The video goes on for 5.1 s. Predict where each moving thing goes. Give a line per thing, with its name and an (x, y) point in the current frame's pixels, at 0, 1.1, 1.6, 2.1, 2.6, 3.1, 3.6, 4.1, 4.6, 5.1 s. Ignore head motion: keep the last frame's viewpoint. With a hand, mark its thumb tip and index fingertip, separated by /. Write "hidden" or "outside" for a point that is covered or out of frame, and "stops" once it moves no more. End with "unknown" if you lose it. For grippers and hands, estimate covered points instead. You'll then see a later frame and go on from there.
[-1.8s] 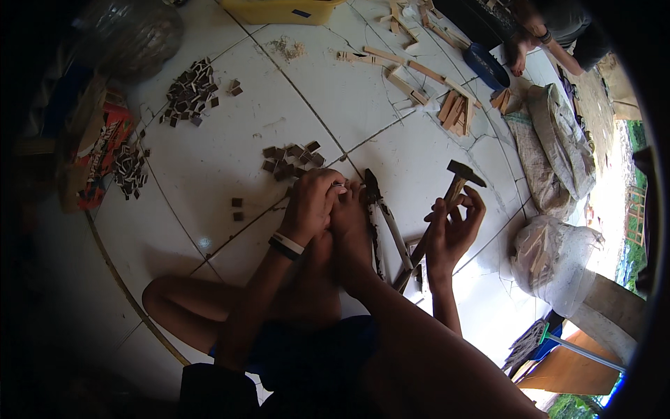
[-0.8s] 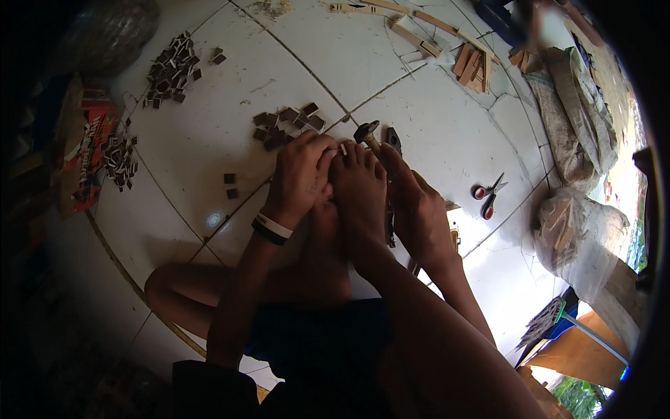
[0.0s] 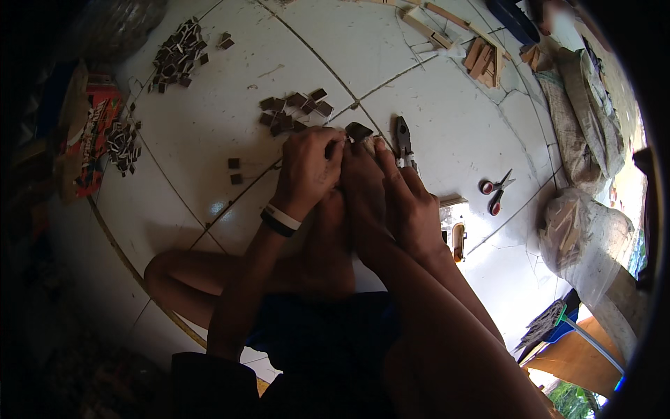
hammer with wooden handle: (375, 155) (436, 135) (441, 144) (442, 150) stops
pliers: (406, 157) (406, 157) (406, 157) (409, 176) (422, 189) (409, 197) (411, 188) (418, 186) (382, 173) (330, 161)
small brown square tile with wire: (347, 139) (321, 132) (157, 139) hidden hidden hidden hidden hidden hidden hidden
small brown square tile with wire: (237, 178) (237, 178) (237, 178) (237, 178) (249, 185) (327, 139) (347, 142) (355, 145) (315, 133) (242, 133)
left hand: (343, 141)/(338, 141) (312, 134)/(315, 132) (190, 204)/(189, 196) (250, 190)/(242, 179) (259, 186)/(250, 177) (344, 153)/(332, 128) (364, 157)/(358, 132) (375, 157)/(367, 132) (337, 143)/(325, 108) (285, 133)/(260, 102)
right hand: (380, 197)/(380, 143) (426, 145)/(429, 115) (398, 164)/(405, 132) (348, 149)/(352, 138) (345, 159)/(348, 138) (418, 226)/(417, 173) (414, 231)/(417, 173) (423, 222)/(426, 172) (397, 228)/(392, 164) (366, 225)/(355, 148)

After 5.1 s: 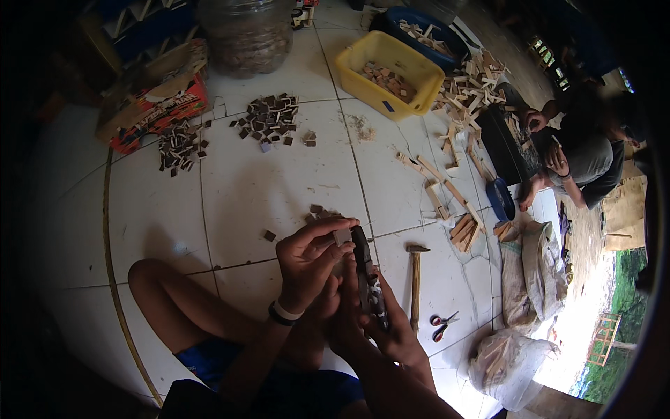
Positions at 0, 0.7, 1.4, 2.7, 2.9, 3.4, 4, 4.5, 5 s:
pliers: (367, 272) (374, 259) (374, 272) (353, 271) (355, 273) (357, 274) (357, 280) (338, 295) (341, 288)
small brown square tile with wire: (342, 237) (353, 222) (301, 227) (291, 232) (291, 240) (306, 243) (306, 247) (280, 261) (290, 248)
left hand: (347, 245)/(345, 219) (351, 230)/(356, 208) (304, 233)/(315, 219) (295, 234)/(307, 221) (307, 240)/(309, 217) (324, 245)/(322, 230) (324, 245)/(323, 232) (303, 262)/(315, 241) (281, 247)/(298, 222)
right hand: (360, 319)/(373, 269) (379, 296)/(380, 254) (374, 305)/(379, 265) (354, 306)/(359, 267) (359, 305)/(361, 268) (361, 306)/(365, 268) (362, 306)/(363, 271) (340, 331)/(341, 287) (338, 329)/(343, 279)

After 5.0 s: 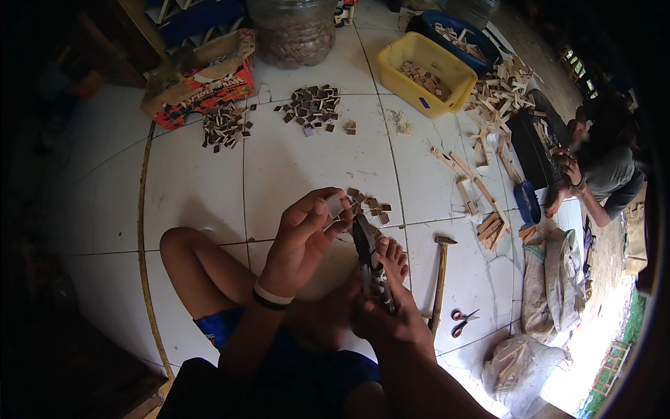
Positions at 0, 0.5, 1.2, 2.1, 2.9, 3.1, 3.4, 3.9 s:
pliers: (372, 263) (367, 257) (373, 245) (369, 236) (413, 204) (413, 209) (395, 210) (375, 219)
small brown square tile with wire: (333, 205) (331, 198) (353, 209) (340, 204) (250, 166) hidden hidden hidden
small brown square tile with wire: hidden hidden hidden hidden (308, 214) (310, 219) (314, 190) (341, 178)
left hand: (323, 209)/(340, 191) (324, 195)/(335, 186) (354, 221)/(355, 197) (338, 214)/(342, 194) (262, 191)/(256, 179) (299, 215)/(304, 203) (315, 198)/(313, 188) (343, 184)/(344, 174)
right hand: (364, 304)/(374, 253) (365, 298)/(376, 246) (371, 290)/(379, 243) (350, 279)/(363, 255) (402, 221)/(408, 210) (404, 227)/(410, 213) (383, 239)/(402, 211) (370, 257)/(382, 218)

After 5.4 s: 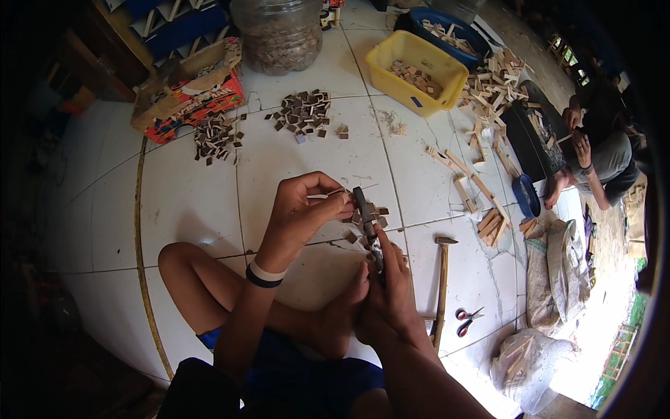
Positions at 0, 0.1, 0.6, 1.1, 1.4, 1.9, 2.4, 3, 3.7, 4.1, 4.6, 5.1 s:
pliers: (370, 230) (370, 230) (370, 233) (346, 237) (332, 229) (360, 213) (329, 244) (331, 242) (326, 244) (338, 244) (345, 248) (345, 248)
small brown square tile with wire: (337, 194) (337, 194) (339, 194) (320, 194) (291, 193) (273, 202) (277, 209) (279, 209) (271, 208) (285, 203) (294, 205) (295, 209)
left hand: (342, 195)/(343, 194) (342, 196)/(343, 194) (344, 198)/(345, 193) (319, 202)/(315, 179) (292, 201)/(287, 182) (270, 207)/(275, 201) (269, 212)/(280, 209) (272, 211)/(282, 208) (264, 213)/(276, 206) (281, 209)/(288, 197) (302, 212)/(300, 198) (311, 217)/(295, 191)
right hand: (373, 272)/(377, 227) (373, 272)/(378, 228) (370, 274)/(376, 228) (350, 280)/(351, 231) (360, 264)/(339, 217) (367, 255)/(362, 210) (345, 269)/(331, 236) (349, 271)/(336, 235) (339, 276)/(331, 234) (345, 273)/(340, 236) (350, 277)/(348, 239) (352, 276)/(349, 238)

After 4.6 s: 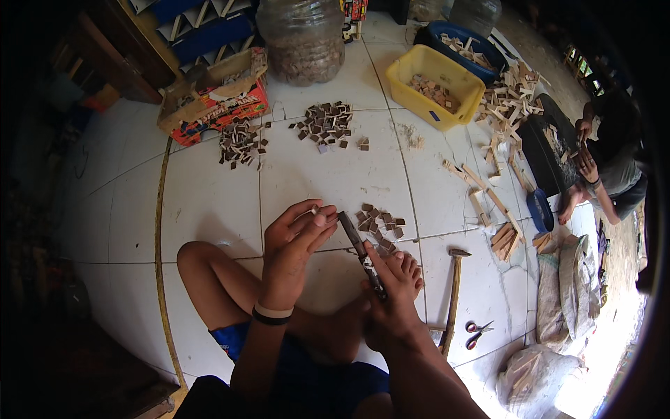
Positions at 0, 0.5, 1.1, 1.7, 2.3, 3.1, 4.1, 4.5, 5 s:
pliers: (361, 255) (361, 255) (360, 255) (362, 265) (363, 268) (362, 258) stops
small brown square tile with wire: (314, 211) (315, 214) (311, 215) (313, 222) (318, 222) (315, 207) (336, 221) stops
left hand: (322, 217)/(320, 204) (330, 222)/(316, 198) (333, 217)/(317, 189) (337, 222)/(349, 199) (329, 224)/(354, 197) (314, 216)/(323, 198) (336, 231)/(339, 208) (335, 235)/(340, 213) (335, 237)/(340, 214)
right hand: (364, 283)/(364, 246) (366, 282)/(365, 245) (366, 284)/(363, 246) (374, 298)/(363, 253) (372, 305)/(363, 273) (368, 304)/(363, 264) (361, 302)/(362, 266) (354, 293)/(353, 282) (356, 289)/(349, 265)

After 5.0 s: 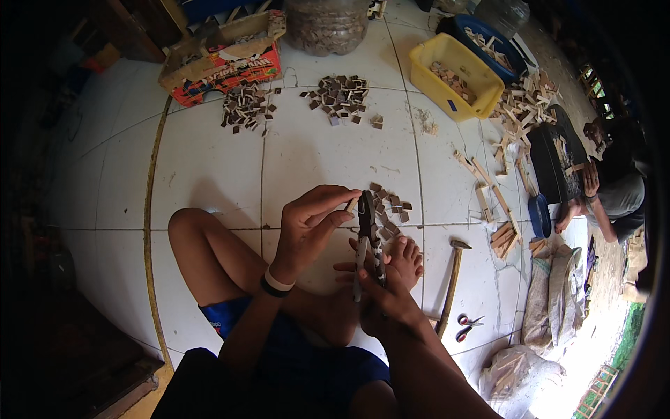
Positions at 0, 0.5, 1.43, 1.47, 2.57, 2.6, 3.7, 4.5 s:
pliers: (367, 237) (368, 237) (453, 247) (457, 254) (420, 313) (420, 313) (426, 313) (426, 310)
left hand: (347, 215)/(355, 191) (346, 214)/(354, 192) (237, 151)/(228, 151) (227, 154)/(219, 156) (260, 129)/(265, 125) (260, 126)/(264, 122) (252, 110)/(261, 101) (327, 133)/(314, 107)
right hand: (360, 272)/(353, 245) (361, 274)/(357, 249) (433, 261)/(431, 254) (438, 263)/(438, 255) (394, 257)/(404, 238) (395, 258)/(404, 239) (396, 255)/(399, 249) (394, 258)/(401, 247)

